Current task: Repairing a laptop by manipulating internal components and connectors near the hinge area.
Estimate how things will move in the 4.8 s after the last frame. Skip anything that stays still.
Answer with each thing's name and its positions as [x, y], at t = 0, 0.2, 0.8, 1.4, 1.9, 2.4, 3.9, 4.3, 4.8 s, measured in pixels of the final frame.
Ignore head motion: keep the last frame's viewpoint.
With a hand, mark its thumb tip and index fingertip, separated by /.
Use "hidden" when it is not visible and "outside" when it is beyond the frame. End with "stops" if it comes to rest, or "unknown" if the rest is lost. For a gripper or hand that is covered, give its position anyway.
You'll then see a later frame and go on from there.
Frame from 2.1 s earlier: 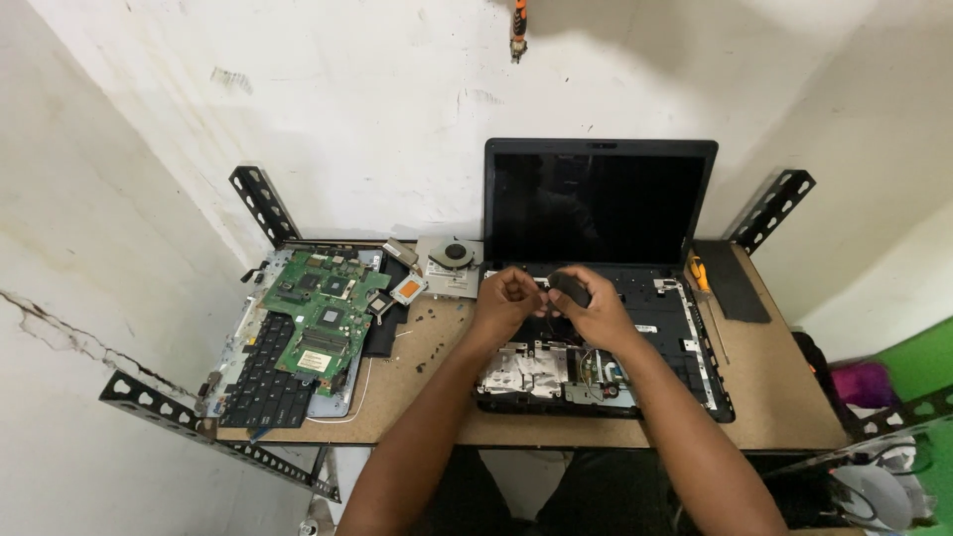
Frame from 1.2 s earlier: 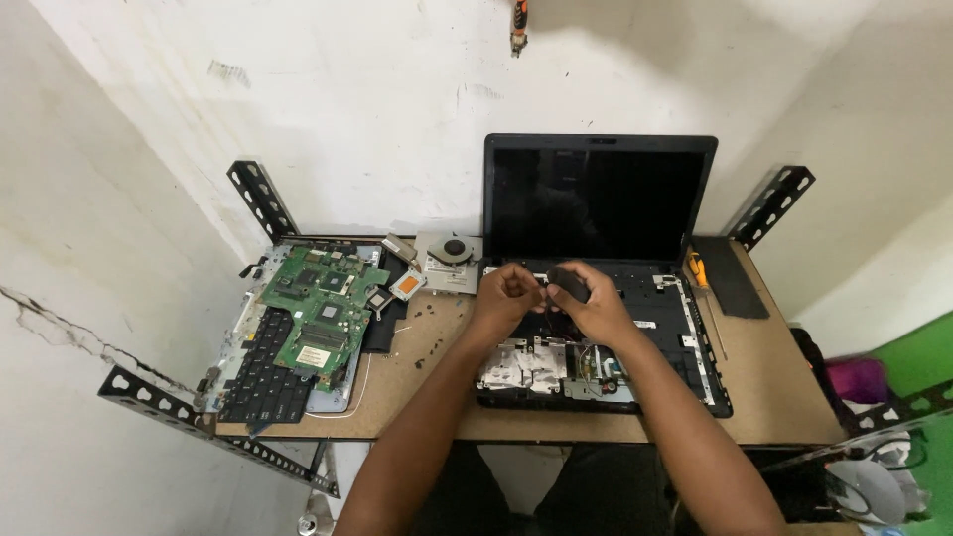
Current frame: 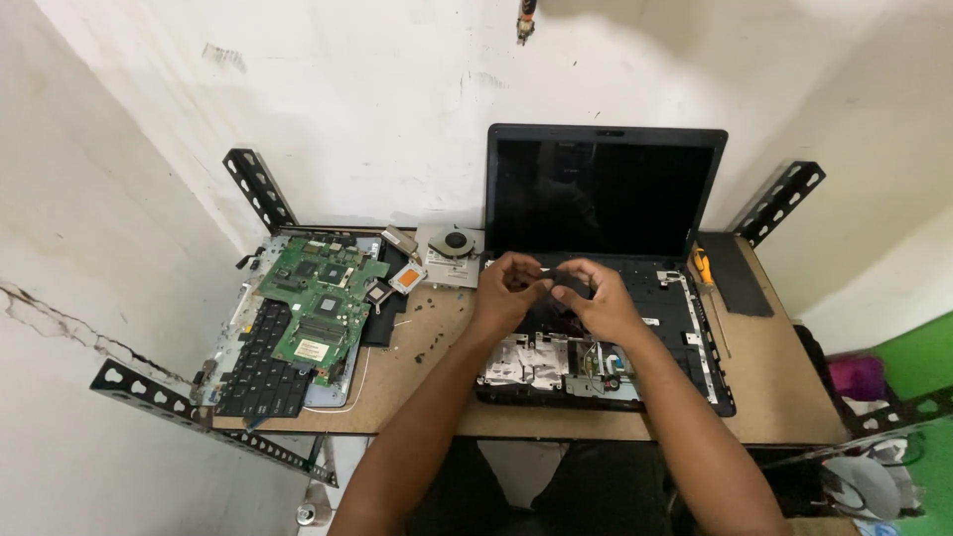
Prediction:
left hand: [550, 281]/[538, 267] [546, 276]/[544, 268] [527, 286]/[539, 286] [543, 287]/[545, 280] [543, 287]/[551, 280] [548, 290]/[552, 279] stops

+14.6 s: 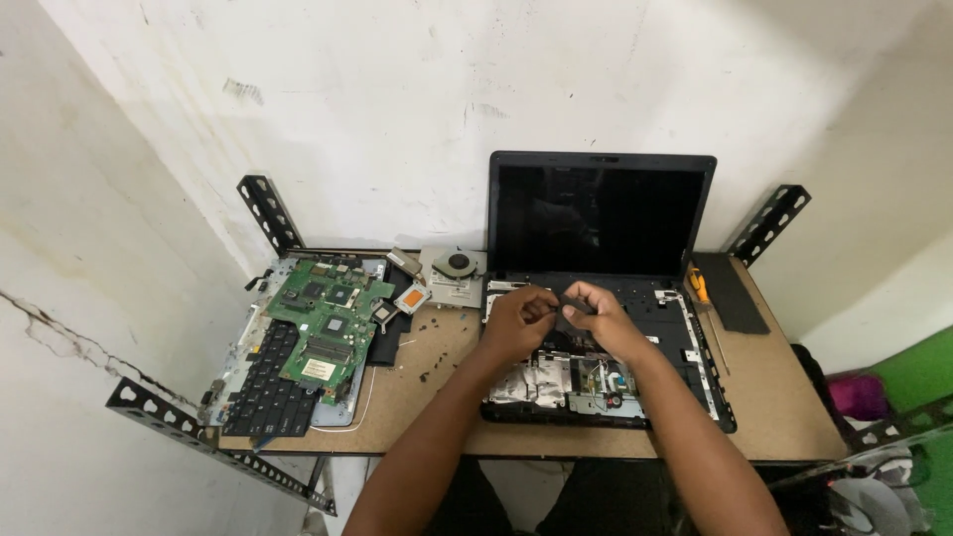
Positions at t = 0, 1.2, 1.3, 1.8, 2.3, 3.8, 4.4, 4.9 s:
left hand: [556, 319]/[557, 304] [552, 309]/[547, 298] stops
right hand: [558, 313]/[559, 309] [562, 296]/[562, 291] [564, 294]/[562, 288] [559, 299]/[556, 290] stops

